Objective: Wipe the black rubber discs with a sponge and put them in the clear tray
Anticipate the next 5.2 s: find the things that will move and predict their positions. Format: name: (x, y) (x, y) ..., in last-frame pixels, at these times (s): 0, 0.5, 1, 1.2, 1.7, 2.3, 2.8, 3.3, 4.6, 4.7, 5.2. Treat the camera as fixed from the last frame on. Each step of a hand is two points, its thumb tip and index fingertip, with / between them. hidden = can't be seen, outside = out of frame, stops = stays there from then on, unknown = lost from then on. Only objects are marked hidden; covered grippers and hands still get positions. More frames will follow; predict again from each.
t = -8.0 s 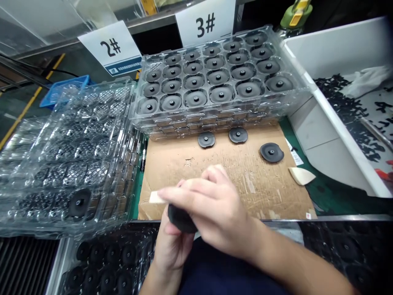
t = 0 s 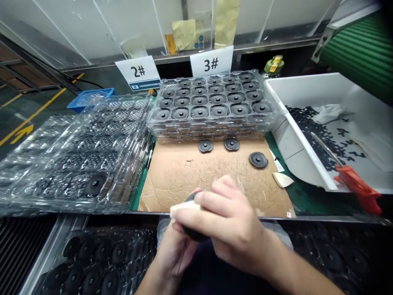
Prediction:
black rubber disc: (195, 220) (178, 226) (158, 234) (170, 194) (182, 154) (189, 170) (194, 176) (197, 176) (187, 177) (189, 175) (179, 177)
cream wedge sponge: (183, 211) (155, 252) (212, 192) (216, 199) (178, 149) (191, 158) (211, 158) (202, 164) (214, 182) (216, 167) (209, 180)
right hand: (201, 207)/(183, 210) outside (211, 192)/(207, 186) (212, 195)/(207, 191) (177, 138)/(168, 144) (196, 148)/(185, 154) (213, 157)/(201, 151) (210, 161)/(198, 161) (217, 178)/(210, 175) (216, 170)/(209, 161) (212, 178)/(207, 172)

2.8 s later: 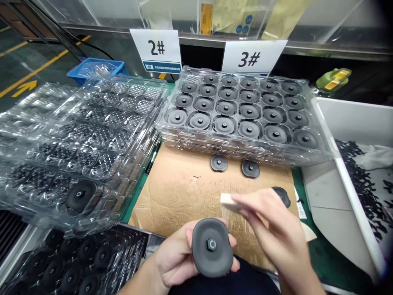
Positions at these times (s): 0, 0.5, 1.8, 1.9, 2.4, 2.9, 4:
black rubber disc: (212, 247) (210, 231) (197, 232) (201, 232) (188, 226) (209, 236) (222, 250)
cream wedge sponge: (232, 202) (216, 200) (223, 217) (232, 208) (216, 210) (220, 211) (220, 211)
left hand: (209, 232)/(229, 227) (203, 228)/(217, 213) (186, 246)/(196, 207) (192, 254)/(201, 210) (165, 238)/(186, 207) (212, 259)/(182, 212) (239, 289)/(216, 202)
right hand: (238, 211)/(225, 198) (231, 208)/(215, 203) (229, 218)/(222, 211) (235, 220)/(229, 205) (222, 214)/(217, 203) (234, 217)/(229, 207) (240, 267)/(241, 259)

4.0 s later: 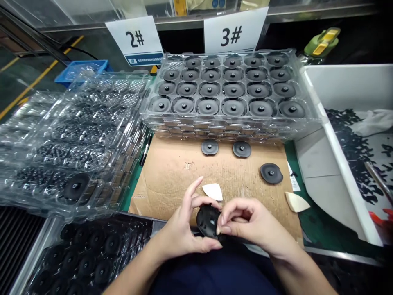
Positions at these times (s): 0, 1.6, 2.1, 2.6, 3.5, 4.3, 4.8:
black rubber disc: (210, 222) hidden hidden (53, 184) stops
cream wedge sponge: (213, 192) (213, 192) (213, 192) (211, 189) (208, 184) (161, 214) (198, 210)
black rubber disc: hidden hidden outside outside (175, 182) (164, 197) (180, 212)
right hand: (222, 232)/(223, 226) (271, 170)/(257, 165) outside outside/(168, 237) (208, 189)/(204, 177) (170, 217)/(156, 200) (201, 223)/(185, 209)

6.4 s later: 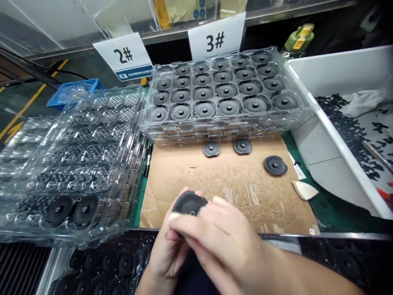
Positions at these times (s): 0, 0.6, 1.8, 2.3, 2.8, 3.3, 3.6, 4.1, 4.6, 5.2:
cream wedge sponge: (177, 218) (219, 189) (204, 191) (219, 190) (172, 196) (183, 223) (218, 208) (216, 219) (213, 238) (195, 227)
black rubber disc: (198, 216) (194, 220) (196, 221) (194, 208) (193, 213) (192, 219) (191, 223) (205, 230) (195, 208) (189, 208)
right hand: (200, 231)/(179, 215) (226, 193)/(214, 183) (224, 198)/(201, 194) (225, 198)/(213, 187) (196, 226)/(177, 206) (209, 227)/(187, 226) (229, 202)/(215, 199) (220, 220)/(196, 226) (227, 234)/(211, 220) (203, 234)/(182, 223)

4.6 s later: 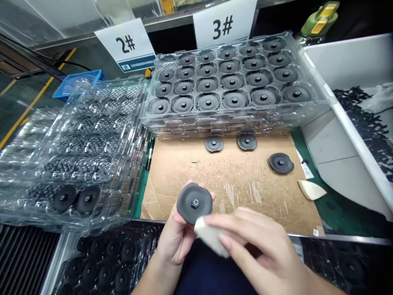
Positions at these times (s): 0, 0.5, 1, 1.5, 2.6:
cream wedge sponge: (212, 235) (193, 224) (205, 192) (183, 195) (212, 189)
black rubber disc: (195, 204) (189, 204) (203, 214) (202, 224) (211, 211)
left hand: (180, 214)/(190, 186) (187, 206)/(185, 185) (193, 217)/(195, 192) (189, 223)/(203, 194) (216, 227)/(173, 190)
right hand: (226, 232)/(210, 217) (201, 231)/(180, 219) (226, 211)/(205, 198) (211, 208)/(185, 200) (235, 216)/(226, 199)

